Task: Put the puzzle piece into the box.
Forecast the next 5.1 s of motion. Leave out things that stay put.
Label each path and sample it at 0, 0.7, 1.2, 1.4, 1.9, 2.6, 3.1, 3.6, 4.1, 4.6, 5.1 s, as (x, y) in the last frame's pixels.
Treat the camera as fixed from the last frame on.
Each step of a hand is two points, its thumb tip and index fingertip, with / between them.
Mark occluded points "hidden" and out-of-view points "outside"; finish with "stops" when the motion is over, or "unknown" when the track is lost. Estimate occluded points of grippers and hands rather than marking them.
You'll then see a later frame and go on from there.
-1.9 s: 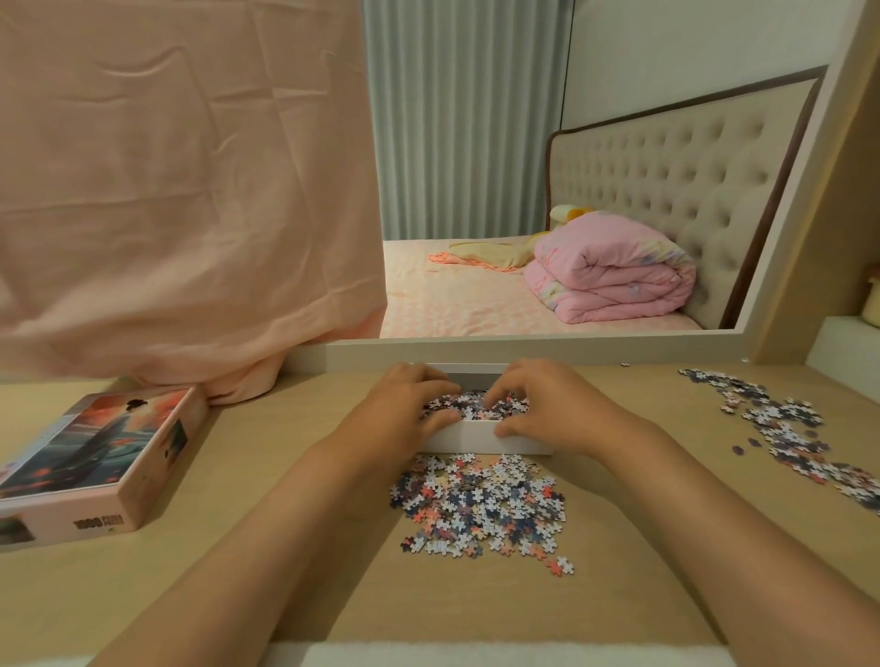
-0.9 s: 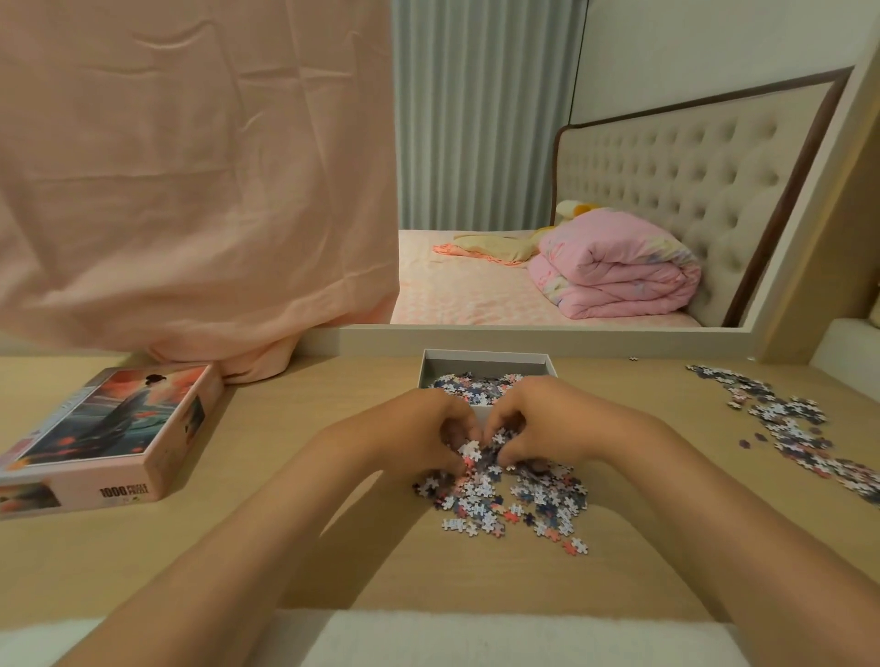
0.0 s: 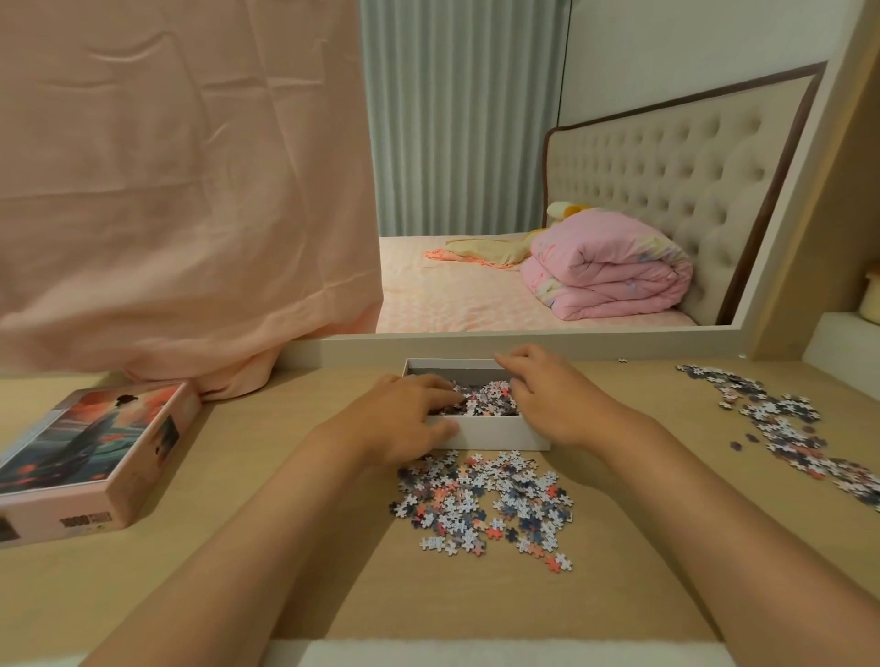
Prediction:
pile of jigsaw puzzle pieces: (484, 503) (484, 503) (484, 503) (479, 491) (469, 478) (465, 387) (474, 501) (459, 488) (487, 493) (476, 484) (466, 471)
left hand: (459, 413)/(467, 391) (452, 422)/(468, 389) (470, 458)/(466, 425) (453, 508)/(457, 449) (465, 502)/(468, 444) (448, 392)/(448, 387) (446, 384)/(454, 376) (448, 537)/(445, 449) (476, 531)/(468, 448) (470, 520)/(462, 451) (461, 477)/(458, 454)
right hand: (510, 376)/(495, 353) (499, 417)/(474, 395) (510, 511)/(476, 440) (512, 528)/(479, 448) (469, 503)/(468, 442) (479, 385)/(472, 379) (483, 382)/(474, 381) (459, 514)/(440, 461) (529, 545)/(494, 452) (480, 525)/(483, 450) (474, 477)/(471, 464)

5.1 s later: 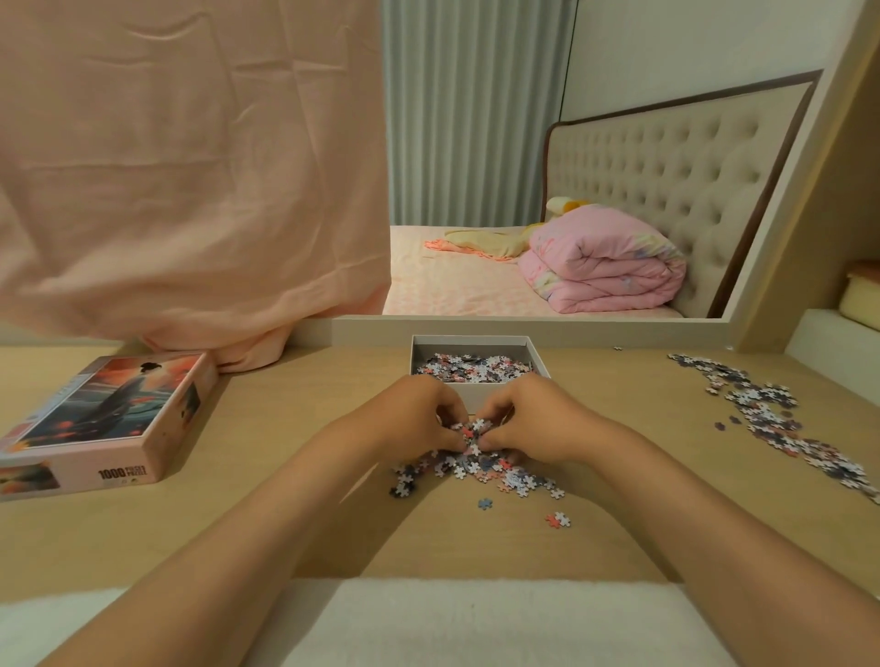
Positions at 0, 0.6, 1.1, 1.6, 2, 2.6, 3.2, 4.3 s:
pile of jigsaw puzzle pieces: (473, 440) (470, 348) (471, 467) (471, 467) (471, 467) (481, 461) (494, 463) (481, 456)
left hand: (469, 444)/(467, 424) (463, 352)/(468, 341) (466, 383)/(471, 372) (459, 394)/(467, 357) (454, 393)/(463, 341) (464, 462)/(458, 418) (509, 490)/(511, 420) (474, 464)/(477, 414)
right hand: (481, 445)/(479, 433) (476, 348)/(467, 340) (472, 383)/(462, 365) (473, 380)/(472, 369) (473, 380)/(467, 359) (514, 426)/(493, 442) (518, 434)/(496, 436) (533, 444)/(508, 438)

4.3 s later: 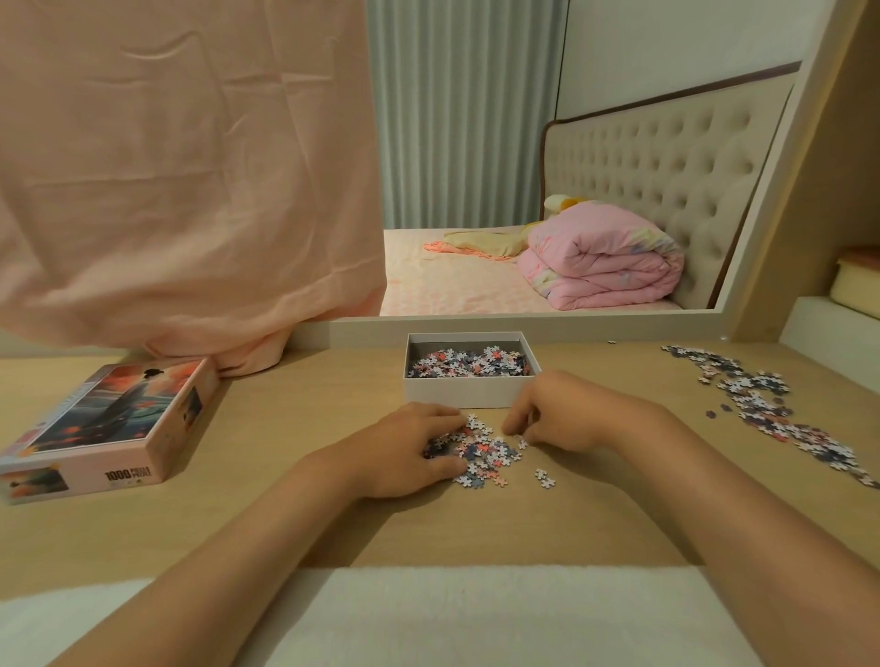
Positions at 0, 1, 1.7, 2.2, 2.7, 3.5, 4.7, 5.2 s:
pile of jigsaw puzzle pieces: (476, 450) (462, 446) (459, 432) (464, 339) (462, 452) (468, 451) (462, 432) (459, 338)
left hand: (467, 457)/(470, 409) (461, 474)/(458, 414) (458, 435)/(453, 421) (466, 343)/(460, 332) (453, 357)/(456, 353) (446, 458)/(455, 410) (456, 439)/(455, 420) (458, 350)/(452, 338)
right hand: (526, 436)/(501, 431) (467, 482)/(469, 413) (463, 430)/(459, 428) (470, 339)/(463, 335) (470, 351)/(454, 353) (496, 486)/(492, 441) (463, 443)/(464, 423) (463, 352)/(466, 339)

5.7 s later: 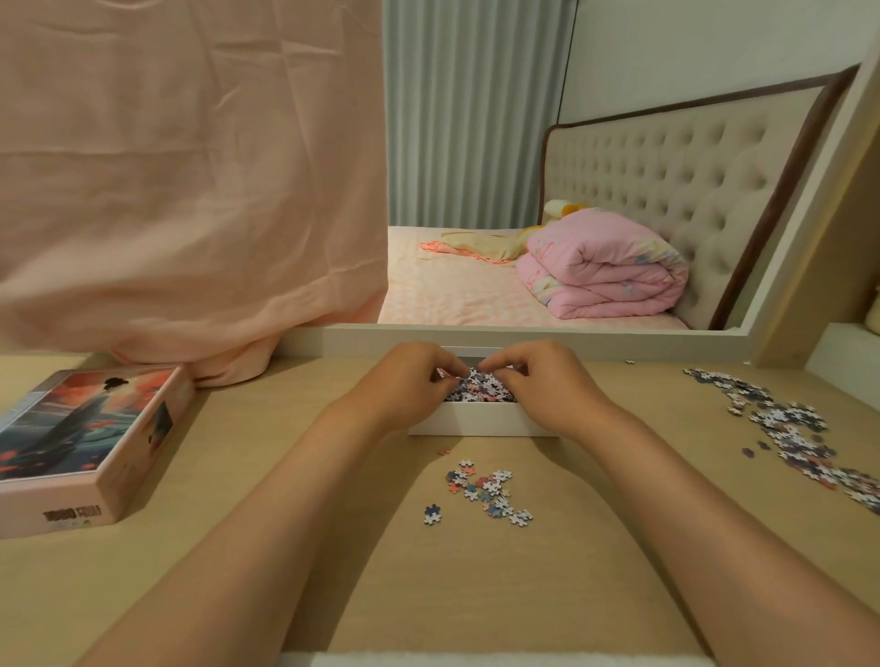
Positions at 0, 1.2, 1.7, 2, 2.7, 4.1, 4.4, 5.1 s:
pile of jigsaw puzzle pieces: (483, 492) (472, 490) (487, 483) (484, 482) (487, 488) (473, 373) (480, 487) (472, 487)
left hand: (457, 374)/(471, 372) (435, 513)/(432, 467) (474, 486)/(485, 465) (475, 485)/(485, 452) (499, 513)/(497, 466) (477, 388)/(483, 369) (450, 371)/(473, 347) (465, 576)/(456, 534)
right hand: (497, 368)/(478, 365) (466, 471)/(435, 476) (489, 504)/(485, 480) (496, 515)/(487, 472) (498, 504)/(490, 470) (485, 383)/(481, 368) (500, 366)/(490, 352) (474, 494)/(462, 474)

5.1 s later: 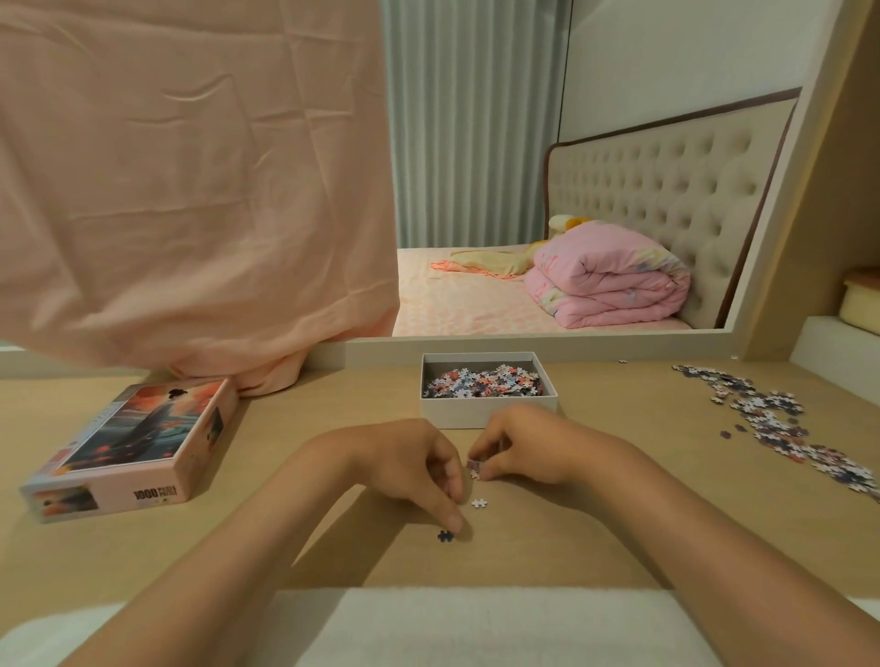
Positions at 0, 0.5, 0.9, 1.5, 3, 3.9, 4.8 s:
pile of jigsaw puzzle pieces: (474, 469) (477, 481) (487, 481) (485, 486) (471, 478) (491, 383) hidden
left hand: (466, 531)/(459, 502) (474, 493)/(484, 453) (476, 488)/(478, 476) (463, 376)/(462, 374) (452, 455)/(445, 452) (477, 376)/(486, 371) (761, 453)/(744, 416)
right hand: (476, 473)/(465, 458) (496, 475)/(487, 460) (499, 473)/(498, 469) (490, 373)/(481, 375) (475, 482)/(456, 466) (509, 380)/(502, 370) (764, 436)/(777, 406)

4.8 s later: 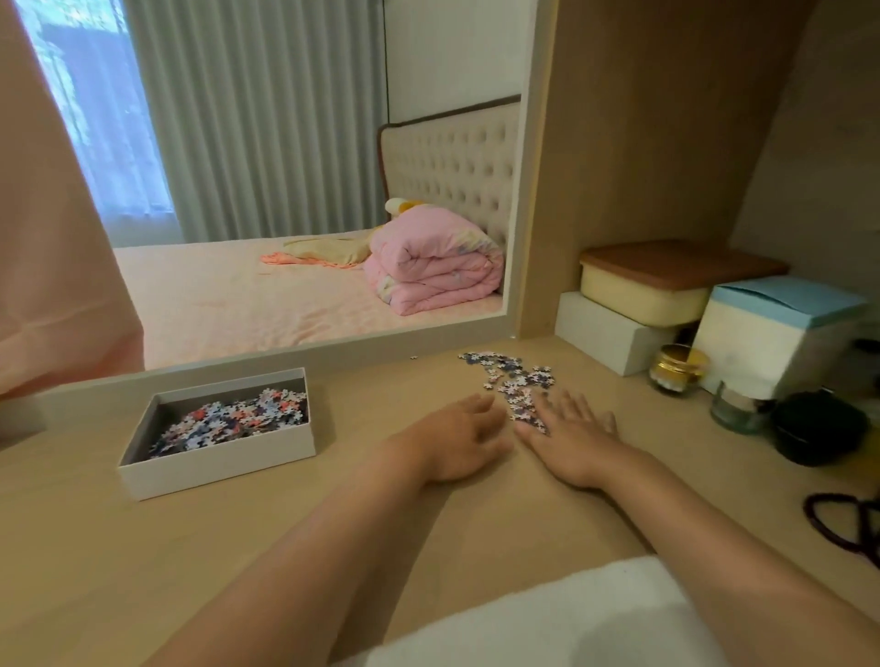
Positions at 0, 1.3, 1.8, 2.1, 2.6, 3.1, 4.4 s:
pile of jigsaw puzzle pieces: (520, 395) (507, 403) (475, 418) (490, 436) (448, 445) (460, 448) (291, 522)
left hand: (510, 439)/(504, 401) (492, 369)/(484, 346) (458, 392)/(473, 368) (494, 423)/(475, 376) (447, 420)/(458, 384) (462, 400)/(453, 373) (324, 527)/(340, 480)
right hand: (516, 419)/(532, 385) (505, 356)/(501, 346) (466, 394)/(464, 369) (499, 385)/(491, 368) (449, 431)/(453, 400) (478, 363)/(483, 341) (311, 485)/(318, 480)

